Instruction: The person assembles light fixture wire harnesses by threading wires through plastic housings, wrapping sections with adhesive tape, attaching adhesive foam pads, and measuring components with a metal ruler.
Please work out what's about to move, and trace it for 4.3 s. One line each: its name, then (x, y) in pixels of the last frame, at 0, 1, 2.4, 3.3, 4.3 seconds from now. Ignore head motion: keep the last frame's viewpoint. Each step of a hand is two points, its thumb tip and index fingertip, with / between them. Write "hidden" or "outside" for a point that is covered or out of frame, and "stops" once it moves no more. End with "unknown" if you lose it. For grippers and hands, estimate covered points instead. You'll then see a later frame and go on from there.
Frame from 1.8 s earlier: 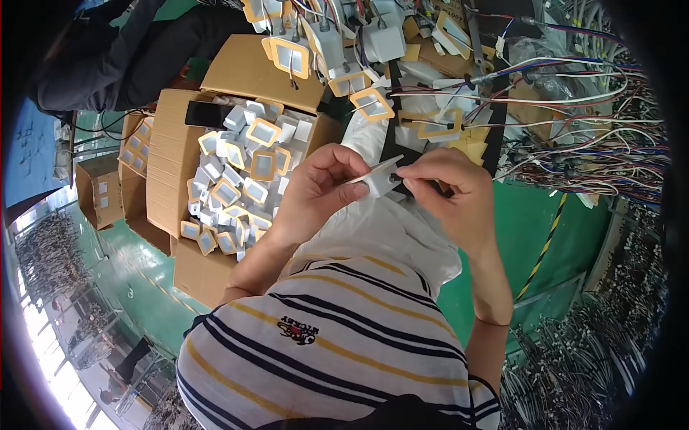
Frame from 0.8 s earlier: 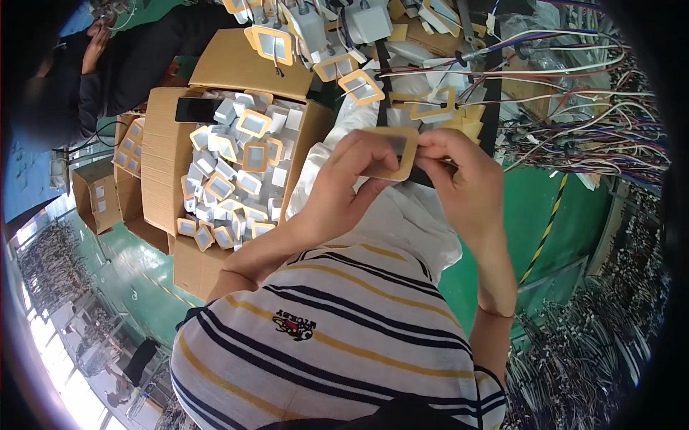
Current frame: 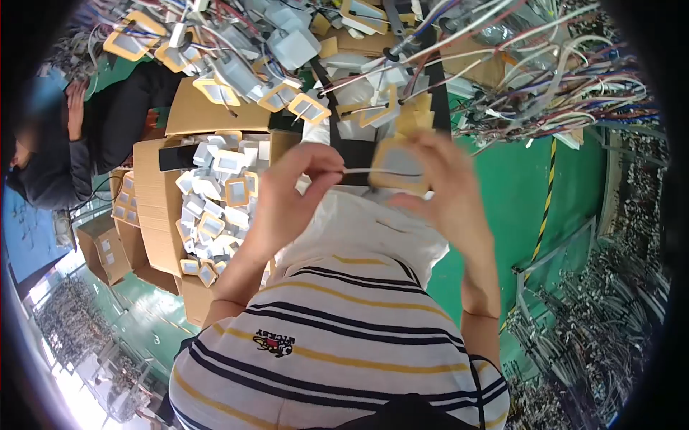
white plastic housing with yellow rim: (399, 167) (421, 104) (436, 114) (450, 123) (483, 104)
red and white wire with black connector: (368, 170) (375, 125) (386, 146) (367, 165) (402, 142)
left hand: (338, 180)/(340, 166) (352, 118)/(354, 120) (340, 115)/(380, 116) (286, 115)/(406, 133) (340, 139)/(403, 133)
right hand: (394, 197)/(403, 145) (397, 131)/(403, 130) (404, 148)/(402, 145) (390, 158)/(394, 158) (451, 146)/(451, 130)

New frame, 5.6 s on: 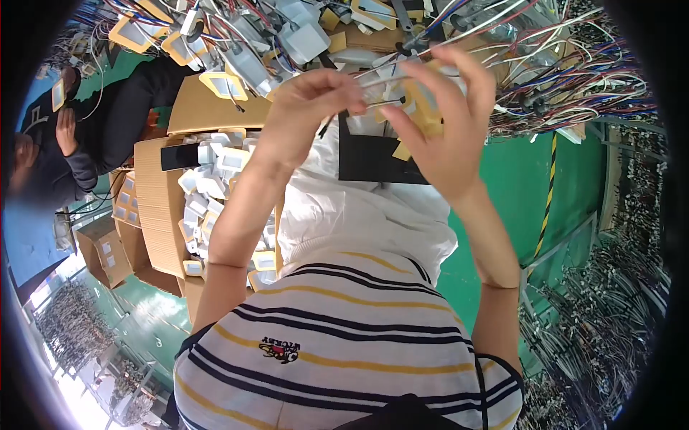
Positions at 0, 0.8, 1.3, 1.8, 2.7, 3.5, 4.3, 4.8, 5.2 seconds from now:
white plastic housing with yellow rim: (426, 102) (464, 105) (464, 104) (468, 107) (471, 122) (460, 124) (461, 124) (481, 136) (476, 152)
red and white wire with black connector: (377, 104) (414, 123) (419, 127) (421, 131) (431, 157) (423, 179) (424, 181) (411, 180) (372, 226)
black adhesive foam pad: hidden hidden hidden (415, 176) (437, 167) (434, 167) (434, 168) (424, 177) (403, 169)
left hand: (354, 96)/(358, 92) (388, 138)/(391, 145) (394, 141)/(397, 146) (398, 142)/(402, 145) (408, 166)/(407, 166) (414, 176)/(410, 176) (418, 179)/(414, 177) (402, 182)/(400, 181) (393, 164)/(390, 166)
right hand: (401, 106)/(413, 89) (420, 169)/(425, 159) (417, 174)/(424, 172) (417, 191)/(420, 184) (441, 174)/(461, 152) (442, 169)/(452, 155) (437, 173)/(454, 155) (421, 192)/(424, 165) (407, 182)/(403, 150)

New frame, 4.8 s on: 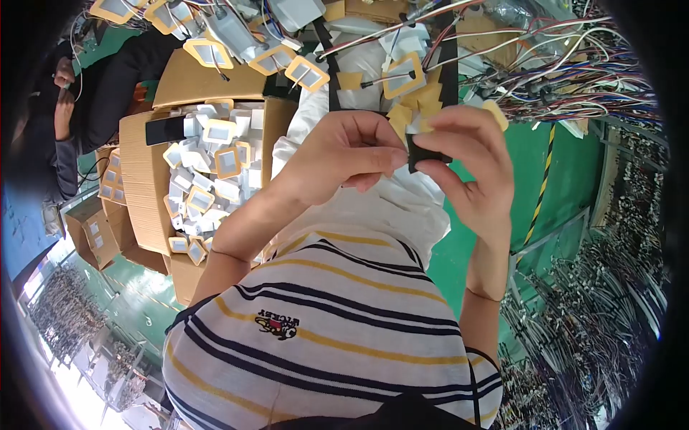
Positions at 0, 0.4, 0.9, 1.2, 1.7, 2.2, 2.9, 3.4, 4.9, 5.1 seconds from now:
white plastic housing with yellow rim: (491, 115) (483, 132) (426, 163) (390, 144) (387, 174) (375, 243) (367, 258) (384, 221) (372, 112) (369, 123)
red and white wire with black connector: (410, 157) (364, 206) (309, 261) (330, 191) (413, 149) (438, 206) (415, 189) (426, 205) (367, 66) (404, 91)
black adhesive foam pad: (425, 154) (400, 144) (375, 161) (359, 172) (380, 166) hidden hidden hidden hidden hidden
left hand: (400, 158)/(397, 157) (390, 138)/(386, 140) (416, 148)/(443, 137) (401, 111)/(425, 142) (393, 178)/(412, 157) (381, 245)/(395, 221) (375, 261)/(394, 249) (383, 230)/(391, 206) (366, 117)/(369, 84) (364, 126)/(363, 82)
right hand: (420, 170)/(426, 140) (404, 159)/(402, 124) (340, 250)/(335, 224) (425, 185)/(430, 163) (445, 122)/(428, 132) (401, 210)/(404, 203) (391, 219)/(390, 211) (412, 216)/(415, 206) (371, 149)/(386, 134) (385, 144)/(406, 126)

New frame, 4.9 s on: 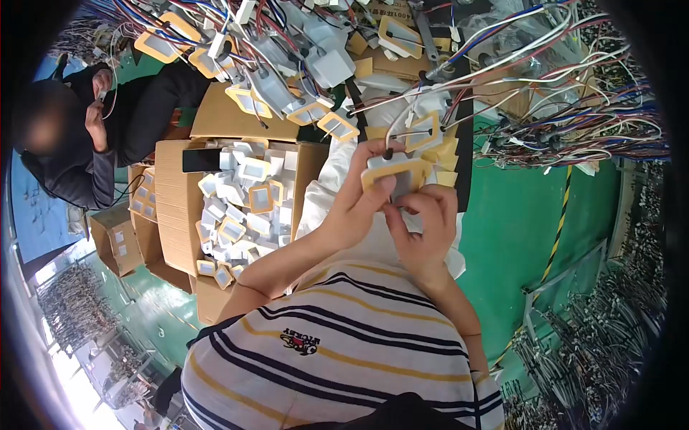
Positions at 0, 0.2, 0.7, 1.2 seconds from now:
white plastic housing with yellow rim: (395, 176) (391, 188) (384, 201) (383, 201)
red and white wire with black connector: (392, 134) (422, 160) (416, 184) (433, 192)
left hand: (390, 182)/(393, 150) (387, 189)/(388, 152) (385, 219)/(381, 176) (380, 208)/(380, 175)
right hand: (393, 207)/(405, 197) (404, 206)/(422, 193) (404, 190)/(405, 177) (394, 198)/(395, 187)

